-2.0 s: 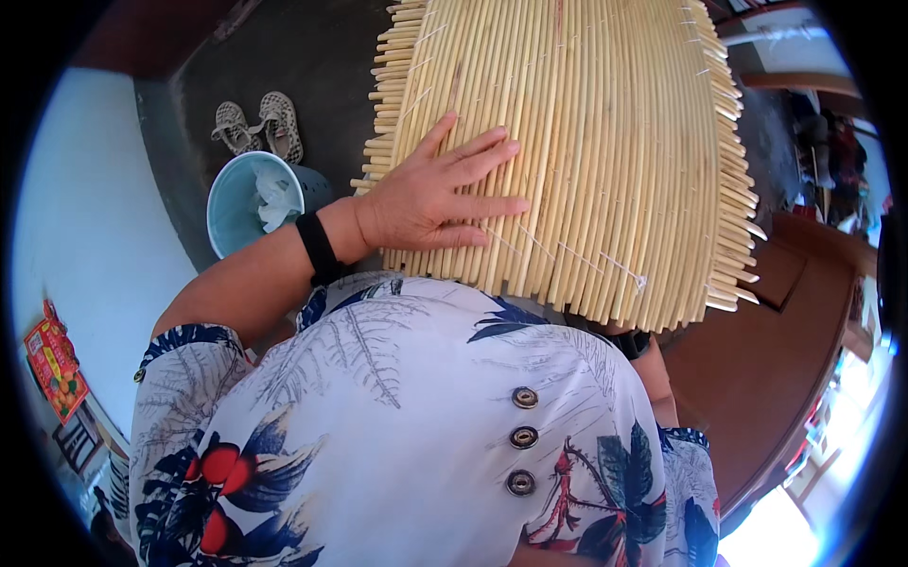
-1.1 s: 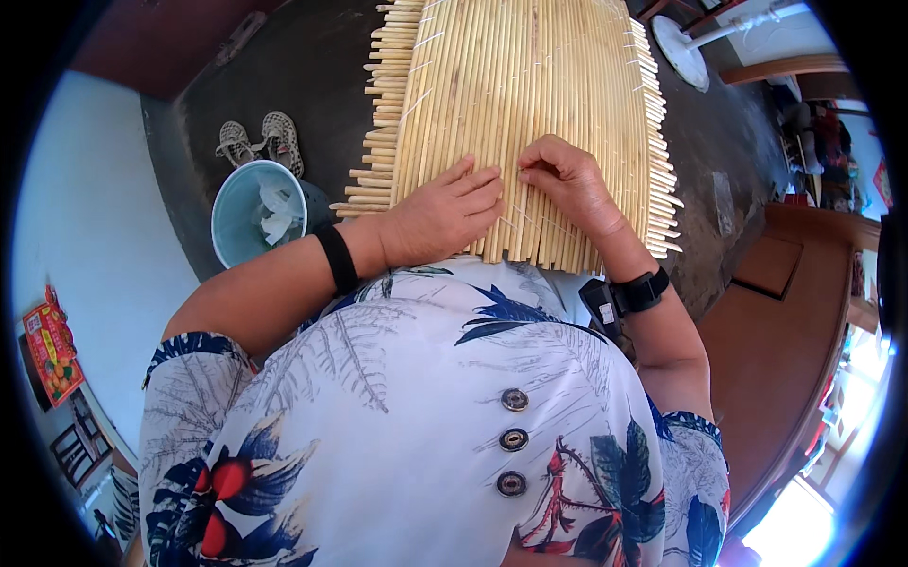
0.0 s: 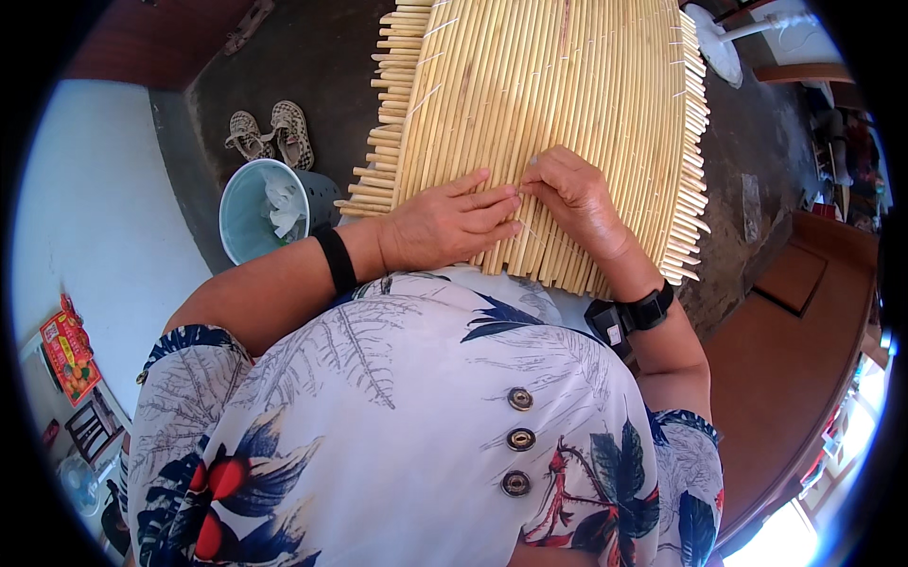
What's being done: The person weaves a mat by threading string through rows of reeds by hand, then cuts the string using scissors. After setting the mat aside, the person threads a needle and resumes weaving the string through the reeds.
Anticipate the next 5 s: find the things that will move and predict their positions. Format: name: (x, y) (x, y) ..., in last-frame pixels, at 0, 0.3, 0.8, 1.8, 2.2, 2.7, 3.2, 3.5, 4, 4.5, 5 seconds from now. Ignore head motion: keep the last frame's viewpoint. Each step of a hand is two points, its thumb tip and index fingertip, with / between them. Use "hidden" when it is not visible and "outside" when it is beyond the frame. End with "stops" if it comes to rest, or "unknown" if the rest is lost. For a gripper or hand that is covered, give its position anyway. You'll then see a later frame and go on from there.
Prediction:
sewing needle: (519, 190) (538, 184) hidden hidden hidden (547, 128) (555, 184) (547, 183) (544, 182) (539, 180) hidden
right hand: (531, 182)/(538, 176) (540, 180)/(550, 182) (587, 178)/(582, 188) (526, 124)/(524, 122) (460, 135)/(462, 133) (550, 137)/(549, 130) (569, 179)/(569, 172) (560, 183)/(562, 181) (557, 180)/(558, 176) (559, 180)/(562, 184) (553, 177)/(556, 175)

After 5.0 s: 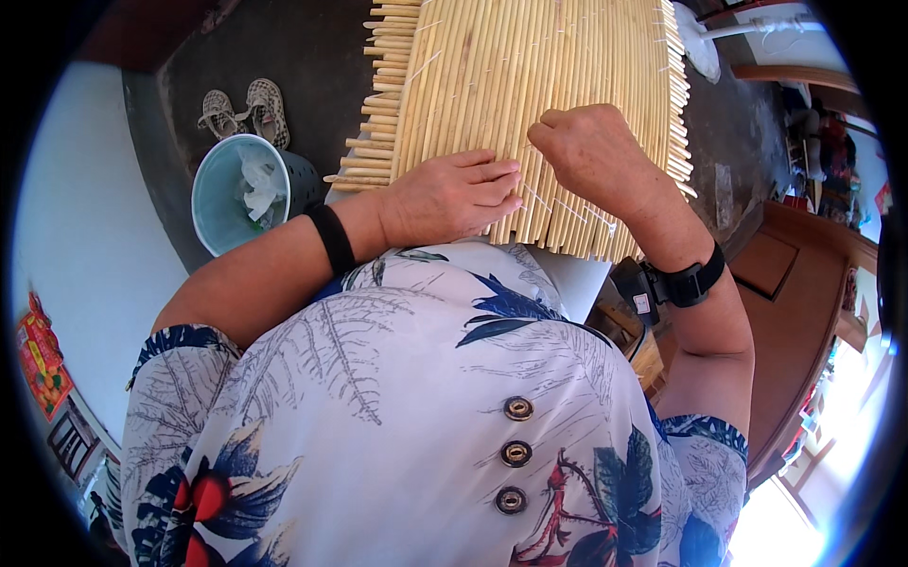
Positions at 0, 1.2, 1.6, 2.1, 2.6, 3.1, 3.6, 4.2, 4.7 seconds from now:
woven reed mat: (528, 96) (549, 66) (552, 29) (568, 21) (550, 15) (546, 10) (546, 11) (549, 8) outside
left hand: (490, 208)/(515, 195) (463, 167)/(481, 145) (416, 183)/(433, 183) (440, 61)/(446, 43) (400, 73)/(437, 82) (386, 90)/(413, 92) (445, 63)/(475, 59) (404, 46)/(444, 37) outside
right hand: (552, 145)/(555, 143) (555, 260)/(577, 172) (536, 220)/(565, 124) (513, 226)/(543, 117) (531, 201)/(554, 105) unknown

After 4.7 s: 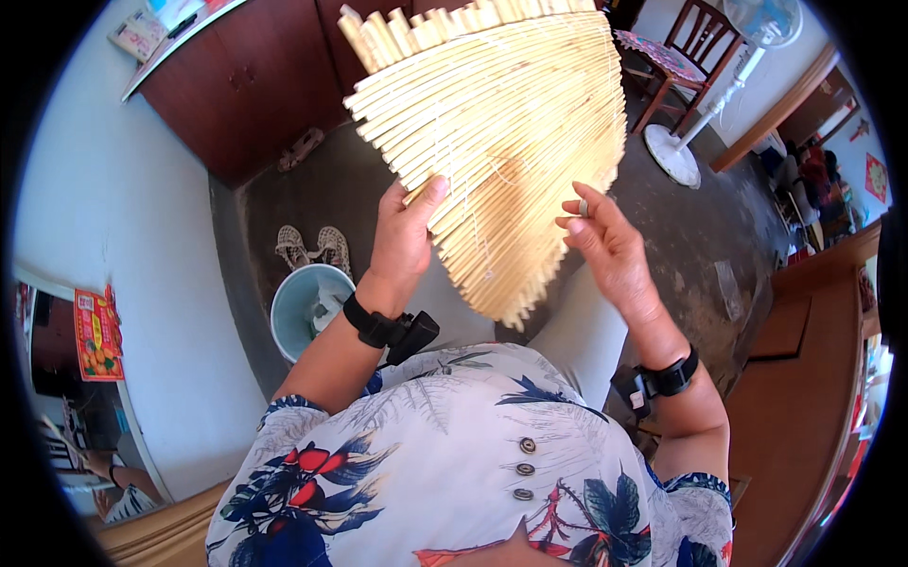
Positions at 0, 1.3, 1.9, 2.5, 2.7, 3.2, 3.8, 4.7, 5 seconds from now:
woven reed mat: (504, 135) (660, 305) (659, 303) (660, 301) (659, 301) (659, 302) (659, 300) (636, 253) (551, 186)
left hand: (439, 175)/(446, 156) (619, 382)/(654, 332) (616, 377)/(648, 338) (621, 368)/(647, 339) (621, 366)/(646, 339) (619, 369)/(645, 338) (609, 385)/(651, 327) (622, 303)/(640, 291) (569, 264)/(604, 238)
right hand: (566, 223)/(571, 188) (658, 320)/(654, 308) (651, 319)/(651, 305) (647, 320)/(651, 304) (646, 321)/(651, 305) (644, 325)/(651, 307) (643, 333)/(654, 313) (610, 285)/(617, 267) (571, 230)/(571, 209)

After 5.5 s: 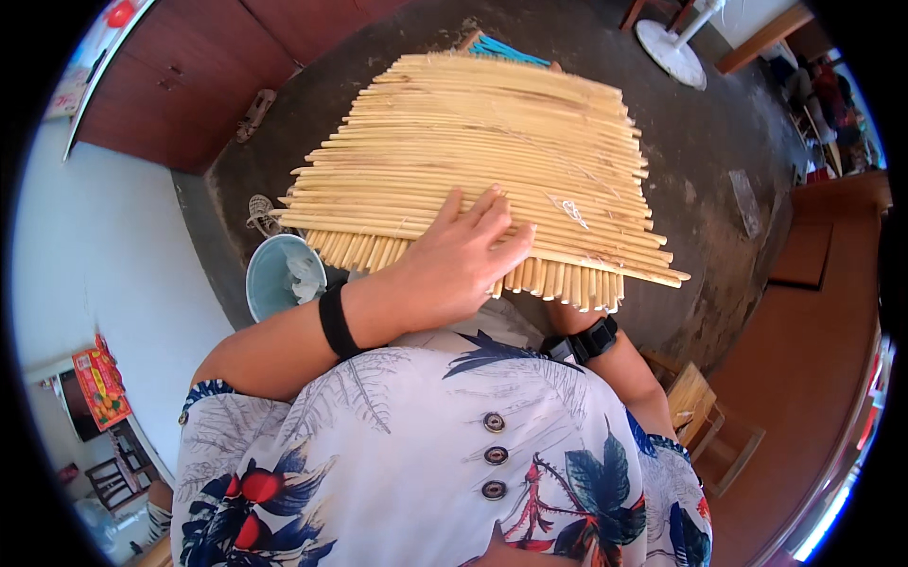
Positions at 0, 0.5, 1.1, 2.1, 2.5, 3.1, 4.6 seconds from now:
woven reed mat: (482, 163) (494, 175) (492, 181) (476, 161) (489, 160) (499, 167) (480, 170)
sewing needle: hidden hidden hidden (498, 236) (507, 224) (521, 203) hidden
left hand: (482, 268)/(528, 229) (470, 293)/(514, 256) (460, 287)/(511, 255) (474, 295)/(488, 262) (478, 287)/(480, 247) (466, 293)/(479, 251) (473, 279)/(493, 251)
right hand: (525, 234)/(522, 204) (530, 243)/(523, 220) (597, 255)/(585, 243) (509, 227)/(510, 221) (507, 231)/(508, 229) (522, 186)/(528, 188) (521, 193)/(520, 199)

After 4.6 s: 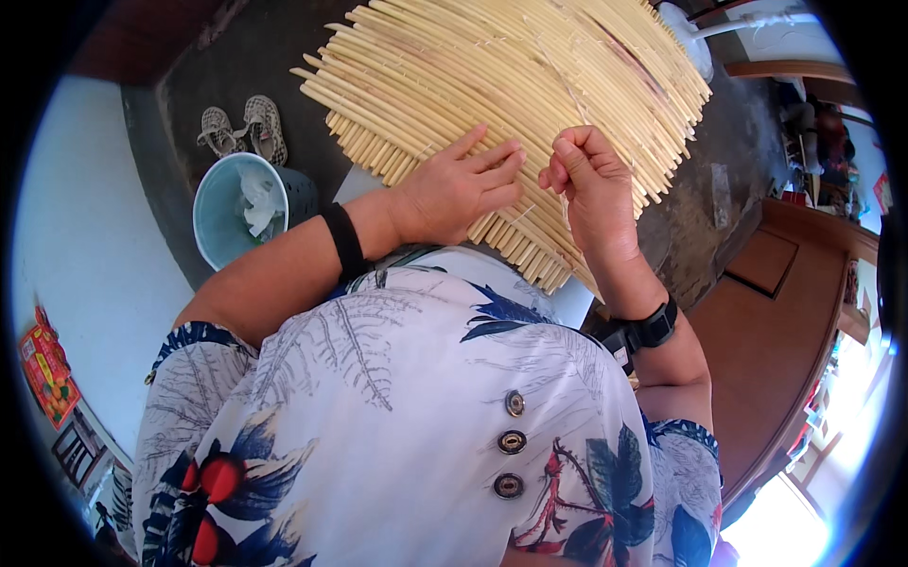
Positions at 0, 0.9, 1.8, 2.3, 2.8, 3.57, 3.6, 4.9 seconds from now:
woven reed mat: (511, 99) (515, 98) (548, 72) (543, 55) (541, 53) (516, 62) stops
red-handled scissors: hidden hidden (637, 368) (634, 370) (608, 390) (586, 208) (579, 201) (557, 174)
sewing needle: hidden (581, 119) (488, 90) (519, 77) (516, 48) stops
white string: hidden (564, 141) (544, 107) (534, 91) (544, 96) (534, 94) stops
left hand: (477, 209)/(509, 185) (479, 227)/(518, 181) (490, 69)/(489, 82) (535, 62)/(533, 78) (536, 66)/(535, 77) stops
right hand: (560, 136)/(558, 142) (593, 113)/(587, 117) (644, 325)/(645, 324) (625, 370)/(620, 376) (613, 377)/(607, 377) (589, 178)/(541, 188) (585, 172)/(537, 184) (580, 142)/(538, 148)

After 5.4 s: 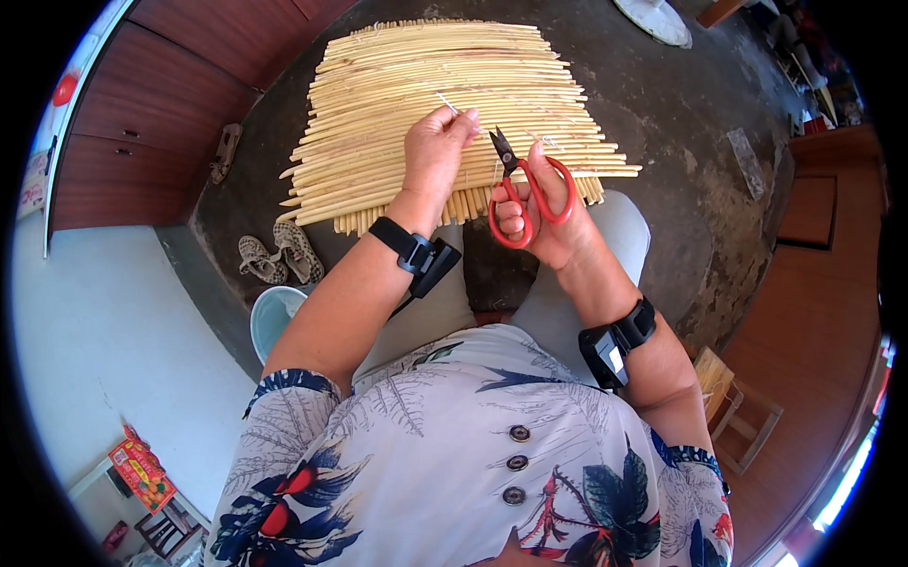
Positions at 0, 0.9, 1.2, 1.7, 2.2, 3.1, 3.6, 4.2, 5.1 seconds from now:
woven reed mat: (447, 111) (448, 110) (447, 110) (444, 111) (443, 114) (439, 109) (422, 86) stops
red-handled scissors: (522, 183) (646, 138) (526, 210) (516, 191) (652, 152) (692, 387) (706, 389) stops
sewing needle: (450, 103) (453, 104) (454, 104) (455, 105) (449, 110) (395, 133) (513, 214) (655, 338) hidden
white string: (484, 135) (479, 143) (485, 145) (482, 145) (477, 143) (425, 161) (522, 229) (650, 339) (606, 255)
left hand: (473, 109)/(477, 117) (471, 115)/(476, 128) (473, 110)/(479, 124) (476, 112)/(483, 126) (464, 111)/(471, 129) (417, 133)/(427, 140) (548, 234)/(536, 244) (644, 339)/(637, 337) (580, 226)/(581, 238)
right hand: (541, 140)/(510, 172) (677, 108)/(618, 133) (550, 158)/(511, 210) (539, 143)/(499, 198) (671, 110)/(633, 144) (693, 384)/(692, 391) (692, 347)/(703, 339) (673, 332)/(679, 330) (713, 307)/(712, 308)

